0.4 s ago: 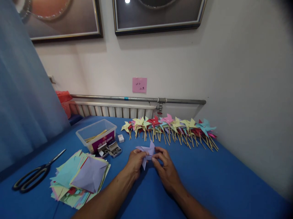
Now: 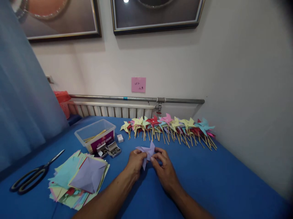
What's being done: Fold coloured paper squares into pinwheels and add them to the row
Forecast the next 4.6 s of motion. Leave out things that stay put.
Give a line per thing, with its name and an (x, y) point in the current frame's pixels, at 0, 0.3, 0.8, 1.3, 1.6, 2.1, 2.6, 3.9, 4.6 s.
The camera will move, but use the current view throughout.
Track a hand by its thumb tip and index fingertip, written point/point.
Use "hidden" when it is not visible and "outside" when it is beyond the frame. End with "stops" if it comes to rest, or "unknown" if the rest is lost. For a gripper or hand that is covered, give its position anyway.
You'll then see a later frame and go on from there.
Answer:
purple paper pinwheel: (148, 153) (149, 154) (150, 154) (151, 155) (150, 155) (152, 157) stops
left hand: (150, 154)/(148, 153) (151, 154)/(149, 153) (152, 155)/(150, 154) (153, 155)/(151, 154) (153, 155)/(151, 154) (155, 156)/(153, 155) (157, 157)/(152, 158) (154, 156)/(149, 158) (154, 155)/(149, 158)
right hand: (152, 157)/(150, 160) (153, 155)/(153, 161) (154, 156)/(154, 162) (153, 158)/(153, 163) (153, 158)/(154, 163) (154, 153)/(154, 149) (152, 156)/(151, 156) stops

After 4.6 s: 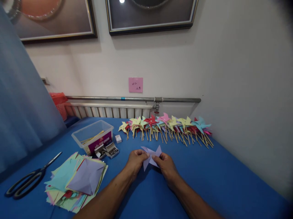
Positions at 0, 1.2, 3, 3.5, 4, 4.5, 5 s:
thin wooden stick: hidden hidden hidden hidden hidden (138, 149) (142, 158)
left hand: (151, 154)/(147, 157) (148, 148)/(146, 156) unknown

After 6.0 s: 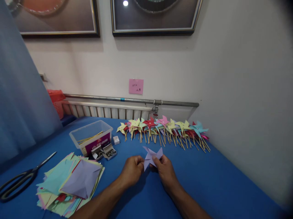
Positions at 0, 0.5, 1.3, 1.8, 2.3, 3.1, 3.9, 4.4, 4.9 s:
thin wooden stick: (143, 162) (122, 163) (120, 168) stops
left hand: (142, 164)/(145, 168) (122, 157)/(121, 158) (110, 152)/(112, 153) (111, 152)/(112, 153) (112, 152)/(113, 152) (111, 151)/(113, 152) (126, 154)/(128, 156) (135, 164)/(140, 167) (139, 167)/(141, 170)

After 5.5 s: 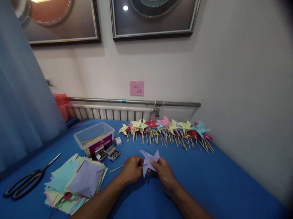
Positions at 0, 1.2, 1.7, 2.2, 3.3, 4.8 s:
left hand: (145, 166)/(145, 168) (147, 164)/(149, 166) (147, 163)/(148, 164) (151, 162)/(150, 164) (150, 161)/(147, 163) (146, 162)/(148, 164)

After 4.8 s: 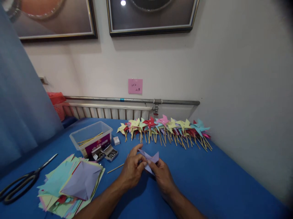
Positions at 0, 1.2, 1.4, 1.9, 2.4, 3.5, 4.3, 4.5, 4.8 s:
left hand: (144, 162)/(146, 164) (145, 161)/(144, 165) (145, 161)/(144, 165) (144, 161)/(144, 165) (143, 161)/(143, 164) (143, 161)/(143, 164) (142, 161)/(143, 164) (142, 161)/(143, 164) (142, 155)/(140, 155)

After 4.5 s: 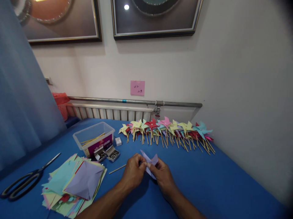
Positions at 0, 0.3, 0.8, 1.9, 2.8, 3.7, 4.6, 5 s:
thin wooden stick: (120, 168) (120, 168) (120, 168) (120, 168) (126, 164) (137, 163) (143, 162) (144, 164)
left hand: (144, 162)/(145, 165) (144, 156)/(142, 156) (149, 164)/(144, 163) (150, 164)/(148, 164) (123, 162)/(123, 163) (132, 163)/(133, 165) (144, 165)/(144, 169) (144, 165)/(144, 170)
right hand: (147, 161)/(147, 162) (150, 159)/(149, 158) (147, 161)/(146, 159) (147, 163)/(146, 161) (152, 157)/(151, 157) stops

